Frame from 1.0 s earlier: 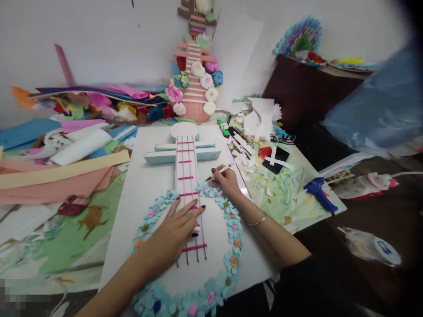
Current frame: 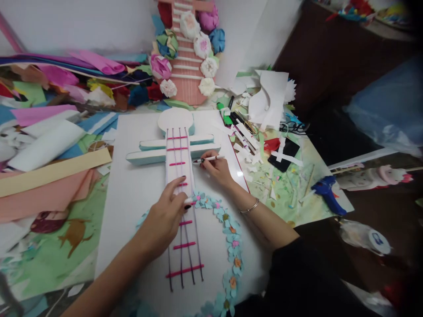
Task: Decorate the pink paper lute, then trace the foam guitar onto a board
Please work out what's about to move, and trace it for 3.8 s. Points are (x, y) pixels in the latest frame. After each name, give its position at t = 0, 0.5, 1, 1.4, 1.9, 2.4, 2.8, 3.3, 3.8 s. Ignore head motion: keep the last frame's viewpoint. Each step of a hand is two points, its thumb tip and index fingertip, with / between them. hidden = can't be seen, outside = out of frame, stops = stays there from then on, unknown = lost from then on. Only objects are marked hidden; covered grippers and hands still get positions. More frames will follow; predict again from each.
white marker with brown band: (206, 159) (208, 159) (207, 161) (208, 165) (207, 162) (207, 178) (205, 156) (207, 158) (208, 165)
small white marker cap: (188, 202) (192, 195) stops
left hand: (184, 202)/(188, 208) (190, 197)/(193, 184) (190, 197)/(192, 179) (190, 196)/(192, 179) (190, 197)/(192, 178) (191, 197)/(190, 178) (190, 197)/(195, 178) stops
right hand: (204, 159)/(203, 160) (203, 161)/(199, 160) (201, 163)/(198, 162) (203, 169)/(201, 170) (201, 164)/(198, 164) (204, 181)/(202, 183) (200, 160)/(199, 161) (201, 161)/(201, 162) (203, 168)/(201, 171)

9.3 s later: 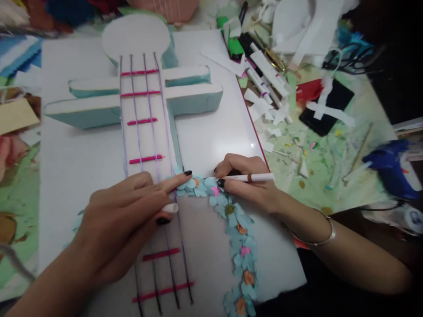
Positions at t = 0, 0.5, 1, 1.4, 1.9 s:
white marker with brown band: (246, 178) (280, 210) (292, 267) (294, 306) (313, 296)
small white marker cap: (171, 209) (172, 203) (183, 190) (185, 186) (182, 177)
left hand: (165, 209)/(195, 184) (170, 207)/(193, 184) (184, 200)/(187, 176) (183, 199)/(188, 169) (183, 192)/(182, 160)
right hand: (226, 182)/(224, 184) (255, 211)/(254, 215) (270, 258)/(268, 256) (273, 295)/(272, 291) (299, 293)/(292, 275)

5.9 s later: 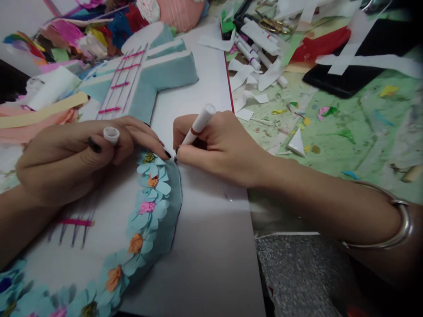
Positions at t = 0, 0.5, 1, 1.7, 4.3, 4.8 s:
white marker with brown band: (195, 130) (195, 130) (195, 142) (199, 207) outside outside
right hand: (177, 146)/(186, 158) (178, 145)/(184, 156) (180, 156)/(185, 167) (185, 207)/(178, 206) outside outside

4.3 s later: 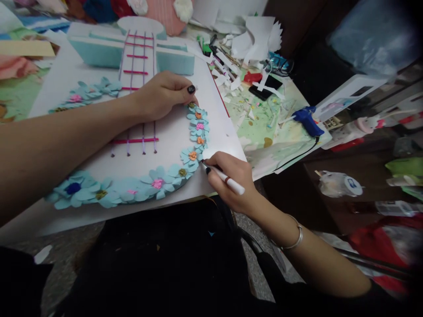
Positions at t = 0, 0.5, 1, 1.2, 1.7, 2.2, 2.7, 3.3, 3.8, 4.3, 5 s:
white marker with brown band: (223, 177) (221, 179) (222, 186) (215, 198) (213, 204) (235, 184) (219, 184) (215, 192) (221, 185) (225, 184) (210, 208)
right hand: (214, 169)/(206, 170) (213, 174)/(207, 174) (210, 181)/(203, 180) (203, 191)/(196, 190) (199, 195)/(193, 194) (205, 178)/(210, 183) (196, 179)/(201, 187) (191, 184)/(198, 193) (197, 177)/(204, 187) (199, 176)/(204, 187) (180, 197)/(186, 207)

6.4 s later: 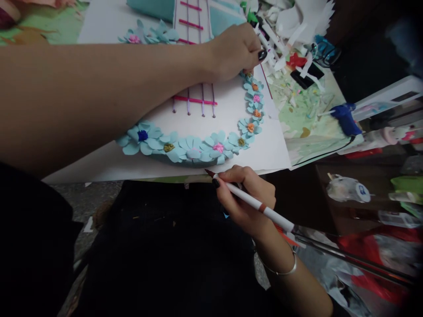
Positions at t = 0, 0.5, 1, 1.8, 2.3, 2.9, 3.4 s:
white marker with brown band: (251, 201) (233, 198) (203, 203) (291, 137) (246, 133) (261, 125) hidden
left hand: (259, 60)/(248, 71) (256, 64)/(243, 61) (257, 60)/(245, 61) (256, 55)/(250, 70) outside (225, 148)/(214, 139) (221, 150)/(211, 139)
right hand: (219, 182)/(222, 185) (200, 181)/(204, 182) (174, 179)/(177, 181) (273, 118)/(256, 105) (258, 128)/(235, 122) (262, 113)/(239, 116) unknown

